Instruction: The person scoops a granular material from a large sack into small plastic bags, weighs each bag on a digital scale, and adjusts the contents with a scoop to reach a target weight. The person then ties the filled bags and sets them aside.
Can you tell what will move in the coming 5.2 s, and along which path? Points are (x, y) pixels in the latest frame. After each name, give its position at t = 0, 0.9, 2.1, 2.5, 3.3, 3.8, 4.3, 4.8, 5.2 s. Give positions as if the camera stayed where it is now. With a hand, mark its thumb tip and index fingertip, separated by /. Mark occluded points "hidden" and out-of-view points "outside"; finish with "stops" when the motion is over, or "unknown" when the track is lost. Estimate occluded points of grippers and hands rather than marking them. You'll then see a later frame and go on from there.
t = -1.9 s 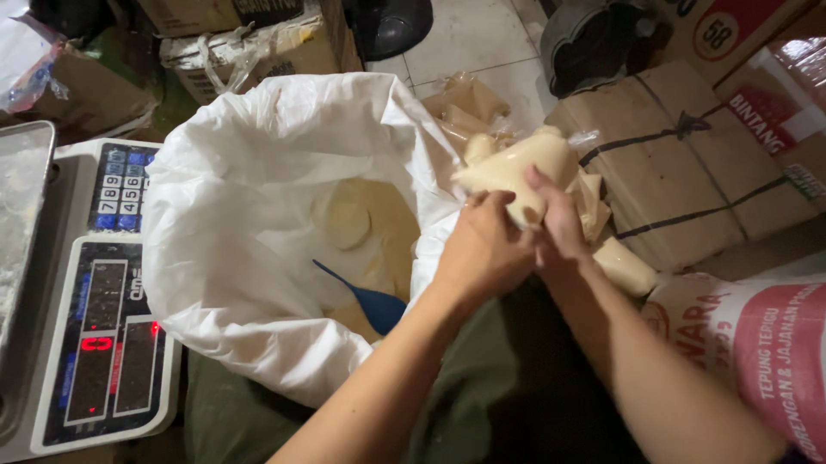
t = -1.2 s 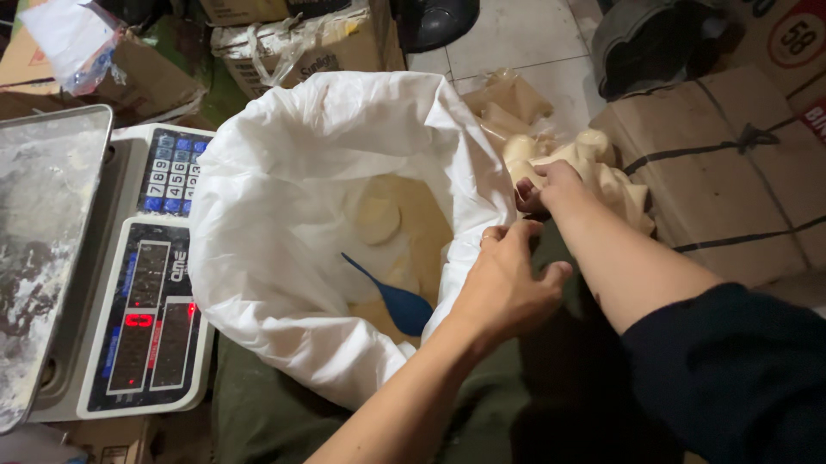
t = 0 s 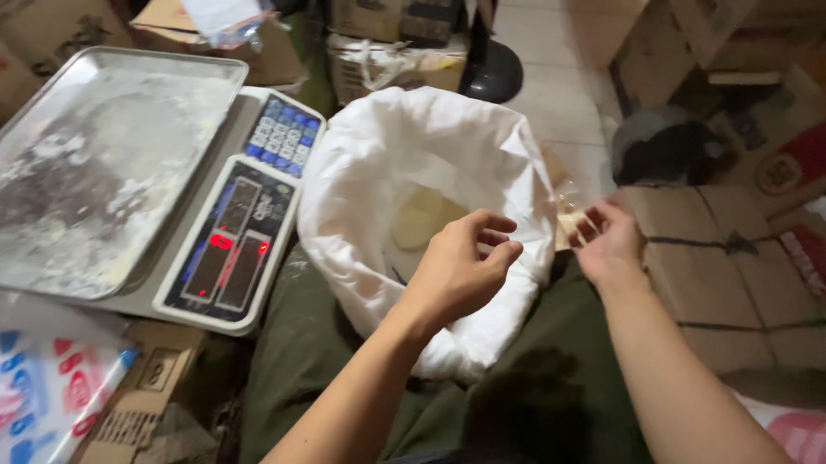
left hand: (513, 244)/(508, 226) (24, 386)/outside outside outside outside outside outside outside outside
right hand: (599, 204)/(606, 200) (248, 241)/(253, 227) outside outside (53, 421)/(69, 399) (31, 452)/(72, 401) outside outside outside

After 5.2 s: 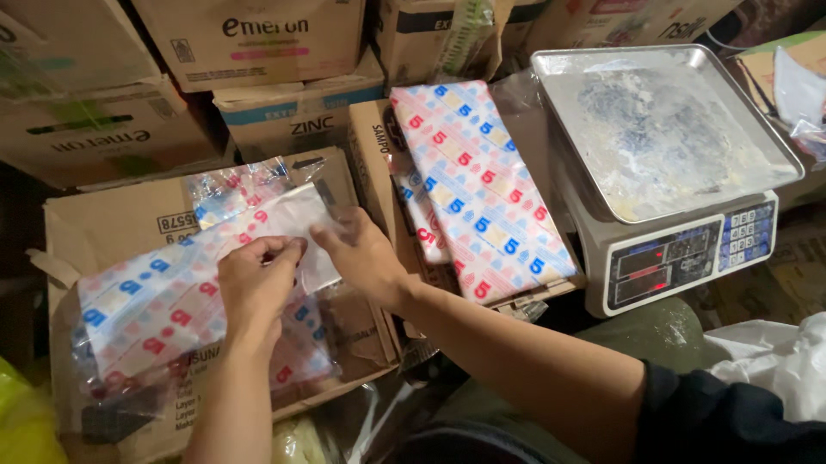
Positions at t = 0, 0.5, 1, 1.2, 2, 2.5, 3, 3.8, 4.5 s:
opened printed pack of plastic bags: (194, 286) (205, 289) (204, 280) (207, 267) (217, 236) (388, 105) (474, 163) (459, 205) (459, 205)
small clear plastic bag: (307, 238) (309, 244) (320, 233) (337, 226) (479, 187) (605, 196) (704, 281) outside outside
left hand: (295, 241)/(296, 244) (271, 277)/(250, 294) (255, 254)/(258, 274) (249, 243)/(254, 263) (250, 218)/(257, 232) (430, 125)/(409, 134) (524, 198)/(498, 145) outside outside
right hand: (314, 225)/(333, 207) (324, 240)/(318, 244) (338, 246)/(333, 251) (357, 225)/(357, 238) (515, 185)/(524, 198) (682, 218)/(695, 237) (782, 304)/(792, 321) outside outside

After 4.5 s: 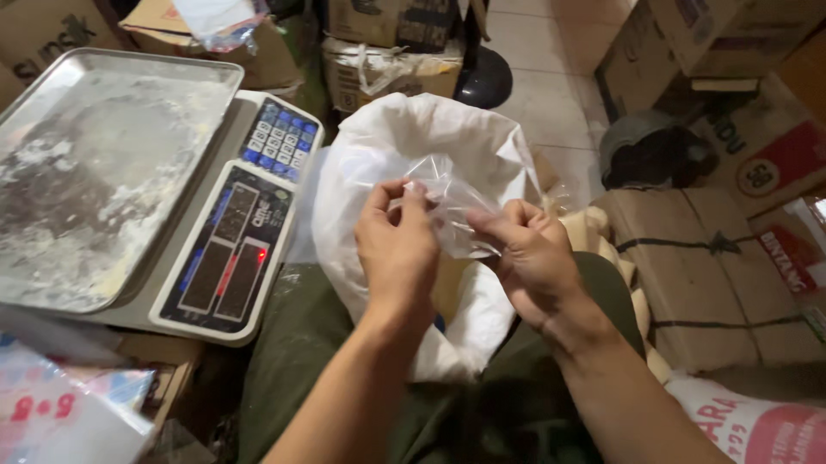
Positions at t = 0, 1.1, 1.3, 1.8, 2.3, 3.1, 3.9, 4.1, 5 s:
large white sack: (432, 232) (432, 232) (432, 232) (432, 232) (438, 237) (447, 219) (417, 165) (418, 170) (350, 185)
small clear plastic bag: (419, 206) (514, 201) (522, 180) (434, 135) (324, 138) (321, 142) (218, 106) (246, 102) (307, 105)
left hand: (420, 187)/(426, 189) (492, 190)/(492, 175) (496, 192)/(522, 191) (398, 149)/(415, 108) (414, 193)/(292, 137) (348, 216)/(272, 148) (246, 177)/(165, 100) (243, 171)/(189, 95) (304, 185)/(249, 106)
right hand: (477, 213)/(510, 230) (544, 208)/(534, 201) (513, 224)/(520, 170) (544, 180)/(542, 157) (492, 249)/(526, 241) (522, 230)/(513, 225) (529, 100)/(512, 116) (535, 132)/(521, 146) (402, 192)/(410, 192)

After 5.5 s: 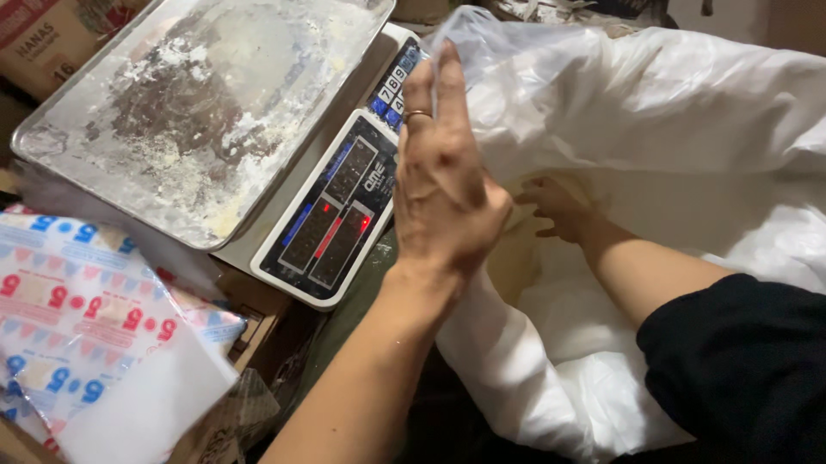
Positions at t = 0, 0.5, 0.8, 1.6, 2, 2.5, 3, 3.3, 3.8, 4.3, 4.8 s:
small clear plastic bag: (503, 58) (497, 55) (512, 55) (519, 58) (523, 59) (523, 54) (515, 58) (526, 59) (531, 77) (530, 75) (529, 61)
translucent plastic cup: (529, 222) (531, 216) (570, 194) (567, 202) (571, 201) (534, 231) (513, 257) (521, 268) (529, 252) (520, 271) (523, 268)
left hand: (468, 167)/(435, 44) (466, 162)/(434, 41) (465, 161)/(437, 38) (465, 163)/(444, 36) (467, 163)/(450, 38) (459, 157)/(442, 43) (456, 159)/(441, 39) (464, 168)/(446, 45) (466, 176)/(458, 57) (467, 180)/(455, 57) (469, 179)/(447, 53)
right hand: (522, 195)/(521, 189) (523, 197)/(523, 181) (564, 194)/(598, 147) (574, 218)/(572, 177) (572, 223)/(572, 185) (521, 254)/(533, 195) (487, 312)/(487, 251) (484, 331)/(473, 288) (555, 253)/(543, 238) (534, 310)/(521, 266) (507, 346)/(486, 324)

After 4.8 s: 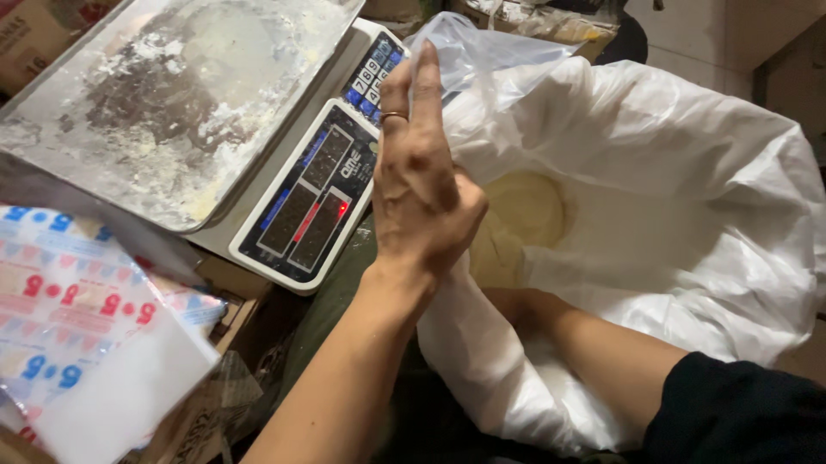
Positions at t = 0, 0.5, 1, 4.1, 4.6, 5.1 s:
small clear plastic bag: (488, 58) (502, 84) (562, 196) (658, 296) (525, 287) (477, 268)
translucent plastic cup: (497, 264) (504, 262) (533, 248) hidden (595, 256) (537, 233)
left hand: (438, 166)/(416, 50) (476, 168)/(432, 47) (503, 189)/(516, 138) (687, 221)/(726, 166) (496, 258)/(533, 192) (427, 253)/(472, 190)
right hand: (482, 337)/(462, 319) (516, 300)/(487, 280) (573, 262)/(545, 230) unknown

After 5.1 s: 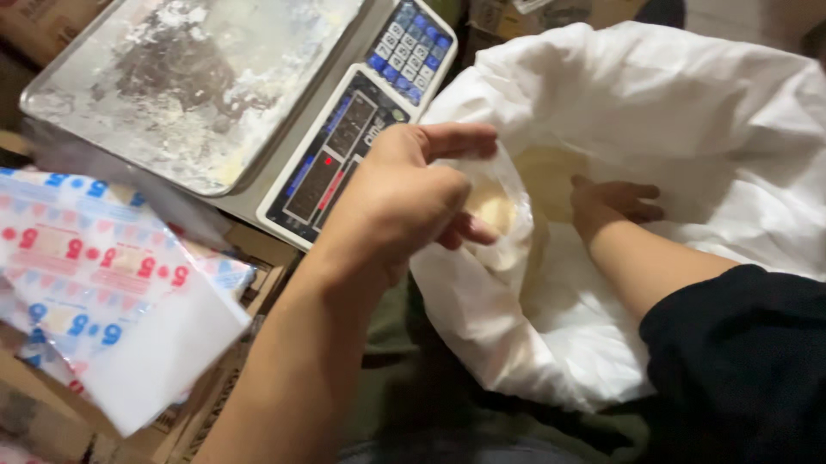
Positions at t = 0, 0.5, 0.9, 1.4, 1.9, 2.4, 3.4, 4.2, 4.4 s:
blue plastic scoop: hidden hidden hidden hidden (531, 281) (533, 215) hidden (613, 154) (548, 209)
small clear plastic bag: (493, 217) (493, 205) (504, 209) (502, 222) (503, 239) (512, 246) (509, 246) (518, 251) (526, 256)
translucent plastic cup: (555, 200) (551, 182) (555, 189) hidden hidden hidden hidden hidden hidden
left hand: (443, 200)/(489, 139) (448, 195)/(495, 146) (459, 203)/(503, 151) (455, 217)/(501, 154) (451, 234)/(503, 169) (453, 236)/(502, 171) (451, 237)/(499, 174) (460, 243)/(511, 186) (473, 248)/(521, 194)
right hand: (555, 181)/(635, 194) (541, 194)/(597, 149) (544, 191)/(555, 138) (457, 273)/(435, 236) (559, 228)/(540, 205) (584, 209)/(573, 195) (482, 250)/(490, 207) (618, 178)/(634, 158) (589, 188)/(624, 173)

